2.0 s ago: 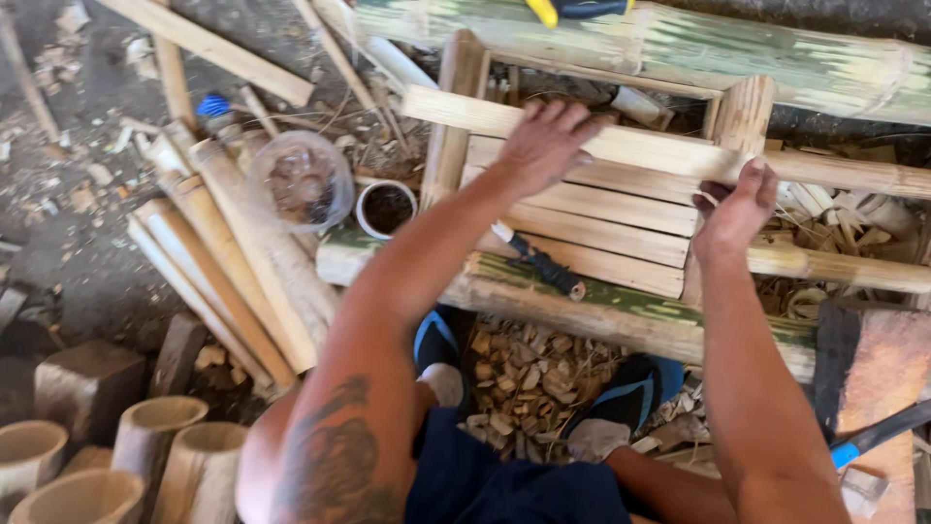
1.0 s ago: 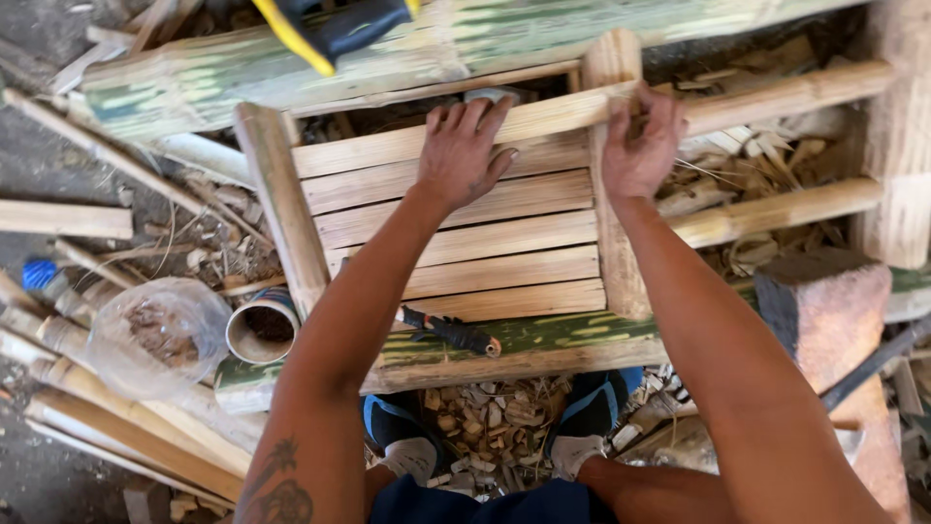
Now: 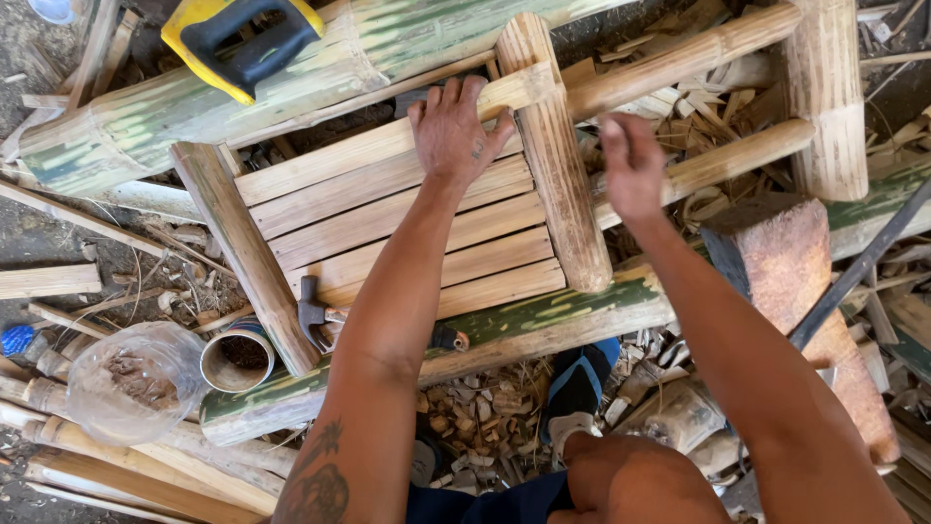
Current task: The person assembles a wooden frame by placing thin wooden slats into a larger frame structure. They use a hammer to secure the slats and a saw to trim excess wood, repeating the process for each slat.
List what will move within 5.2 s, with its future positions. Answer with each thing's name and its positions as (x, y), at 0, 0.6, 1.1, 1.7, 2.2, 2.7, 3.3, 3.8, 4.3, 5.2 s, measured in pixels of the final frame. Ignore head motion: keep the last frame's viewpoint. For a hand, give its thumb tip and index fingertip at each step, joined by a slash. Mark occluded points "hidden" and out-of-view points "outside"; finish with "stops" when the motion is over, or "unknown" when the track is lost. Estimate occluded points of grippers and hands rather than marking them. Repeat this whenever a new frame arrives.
pale bamboo slat: (393, 138) (576, 258) (615, 242) (638, 253) (696, 352) (677, 342) (685, 312) (550, 198) (352, 155) (357, 149)
machete with blue handle: (854, 277) (812, 298) (770, 206) (741, 203) (827, 245) (791, 215) (785, 243) (798, 256) (811, 270) (811, 270)
left hand: (505, 118)/(481, 90) (719, 289)/(706, 246) (772, 283)/(770, 237) (670, 283)/(687, 228) (711, 388)/(717, 355) (689, 365)/(688, 339) (684, 345)/(683, 321) (561, 251)/(551, 239) (354, 172)/(359, 173) (304, 162)/(295, 146)
right hand: (610, 124)/(600, 118) (762, 389)/(825, 378) (766, 352)/(797, 331) (763, 329)/(790, 323) (816, 356)/(853, 354) (791, 338)/(822, 334) (808, 311)/(833, 311) (729, 330)/(789, 306) (467, 127)/(456, 90) (477, 122)/(470, 96)

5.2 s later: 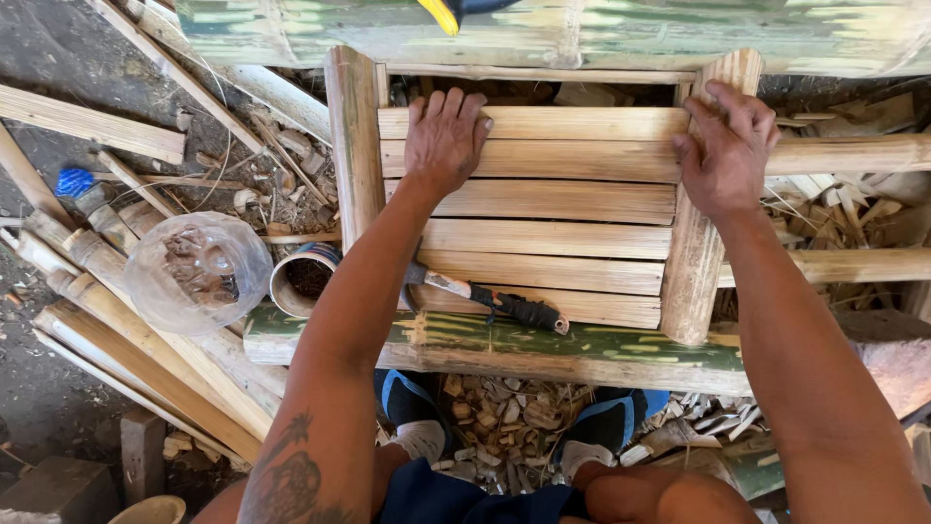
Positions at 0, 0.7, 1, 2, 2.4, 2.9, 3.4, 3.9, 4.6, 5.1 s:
claw hammer with black grip: (473, 293) (473, 293) (473, 293) (541, 265) (750, 201) (751, 203) (734, 184) (740, 222) (670, 193) (440, 242)
left hand: (485, 121)/(479, 100) (486, 120)/(481, 78) (353, 194)/(349, 183) (357, 291)/(355, 278) (640, 148)/(636, 136) (695, 132)/(699, 120) (690, 126)/(689, 117) (661, 126)/(678, 103) (477, 186)/(495, 168) (341, 284)/(344, 286)
right hand: (677, 142)/(685, 114) (673, 137)/(684, 107) (517, 292)/(522, 268) (563, 315)/(567, 292) (749, 256)/(752, 243) (758, 244)/(775, 226) (745, 236)/(750, 232) (748, 238)/(763, 220) (672, 239)/(680, 236) (439, 285)/(456, 280)

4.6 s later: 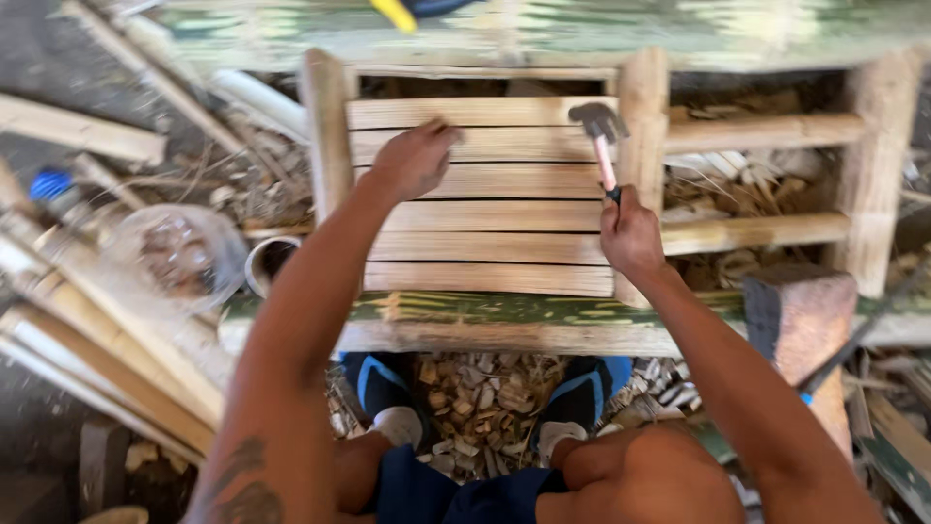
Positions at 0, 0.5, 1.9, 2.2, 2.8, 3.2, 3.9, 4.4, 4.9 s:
pale bamboo slat: hidden (170, 317) (170, 317) (170, 317) (170, 317) (170, 317) (170, 317) (170, 317) (117, 379)
claw hammer with black grip: (607, 167) (411, 211) (416, 147) (428, 134) (434, 161) (420, 121) (464, 239) stops
left hand: (441, 158)/(456, 142) (311, 259)/(314, 263) (359, 117)/(349, 116) (373, 124)/(344, 83) (425, 175)/(405, 122) (426, 169)/(404, 117) (179, 376)/(165, 364) (213, 410)/(192, 415) (81, 462)/(147, 403)
right hand: (608, 201)/(615, 199) (406, 244)/(422, 242) (398, 176)/(409, 174) (407, 172)/(416, 175) (388, 173)/(397, 169) (407, 160)/(423, 159) (288, 342)/(287, 332) (209, 434)/(199, 426) (237, 402)/(235, 391)

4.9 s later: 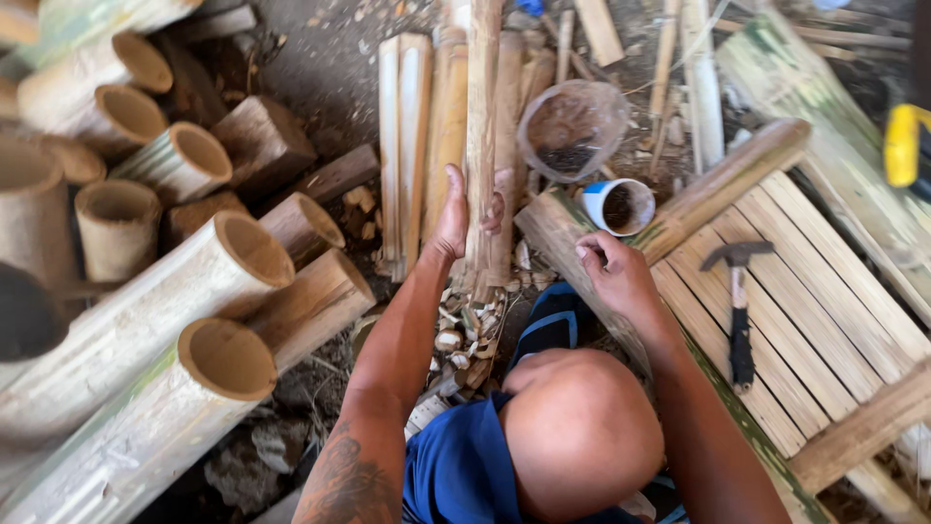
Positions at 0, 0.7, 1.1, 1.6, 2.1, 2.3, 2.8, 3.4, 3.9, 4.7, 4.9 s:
pale bamboo slat: (482, 146) outside (924, 297) outside outside outside outside (924, 516) outside outside outside
left hand: (445, 170)/(504, 183) (895, 262)/outside (893, 243)/outside outside outside outside outside outside outside outside outside
right hand: (581, 251)/(581, 243) outside outside outside outside outside outside outside outside outside outside

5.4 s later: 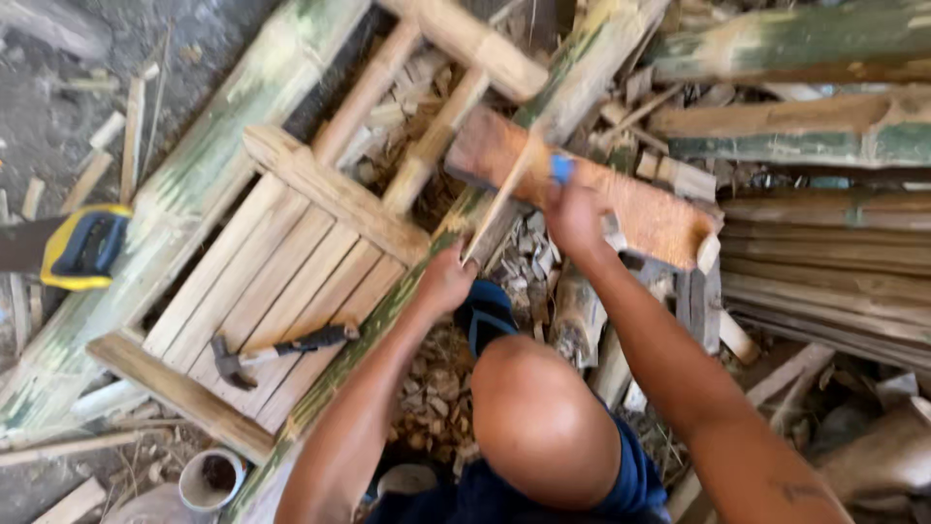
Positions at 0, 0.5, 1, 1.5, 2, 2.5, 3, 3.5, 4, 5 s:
pale bamboo slat: (467, 255) (468, 256) (300, 226) (171, 266) (192, 256) (176, 271) (167, 276) stops
claw hammer with black grip: (281, 349) (281, 349) (281, 349) (281, 349) (281, 349) (281, 349) (234, 399) (243, 324) (270, 176) (241, 186)
machete with blue handle: (553, 146) (521, 105) (521, 114) (553, 113) stops
left hand: (480, 264)/(473, 240) (479, 268)/(476, 254) (317, 241)/(312, 232) (164, 270)/(168, 275) (138, 356)/(91, 359) (118, 429)/(97, 428) (224, 498)/(233, 494) (184, 458)/(187, 455) (220, 176)/(215, 175) (229, 198)/(208, 183)
right hand: (562, 177)/(575, 165) (541, 189)/(557, 181) (526, 213)/(545, 167) (227, 187)/(196, 169) (250, 180)/(230, 171) (216, 202)/(200, 193) (258, 398)/(248, 376) (258, 333)/(263, 319) (301, 198)/(264, 160) (283, 206)/(228, 182)

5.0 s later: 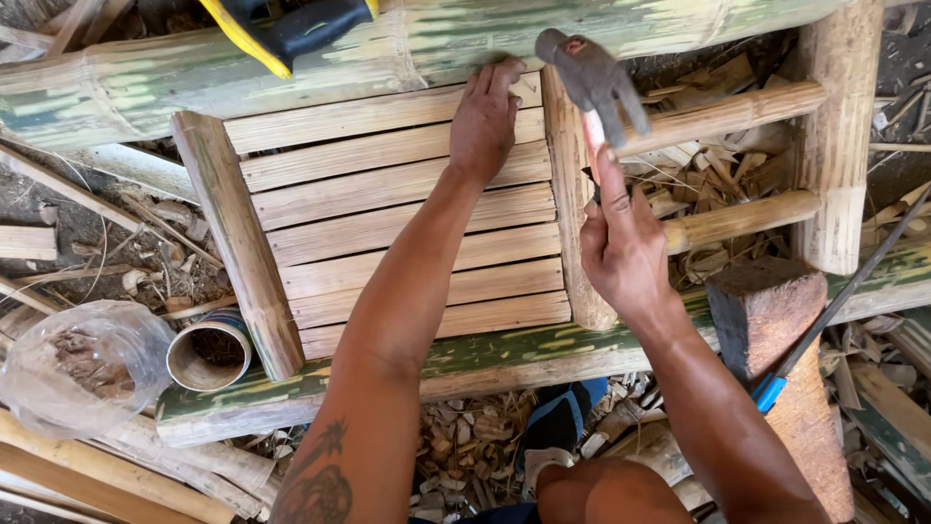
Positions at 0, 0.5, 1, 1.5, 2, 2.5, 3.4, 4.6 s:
claw hammer with black grip: (596, 146) (589, 104) (531, 152) (332, 245) (361, 237) (331, 175) (281, 143) (303, 150)
left hand: (513, 98)/(516, 69) (504, 97)/(516, 66) (421, 168)/(445, 129) (239, 335)/(243, 334) (232, 353)/(231, 349) (213, 126)/(206, 125) (222, 134)/(209, 119) (334, 188)/(294, 124)
right hand: (602, 198)/(608, 143) (608, 187)/(604, 121) (535, 211)/(535, 145) (329, 290)/(325, 267) (351, 286)/(351, 265) (319, 230)/(314, 199) (258, 202)/(252, 169) (277, 186)/(278, 158)

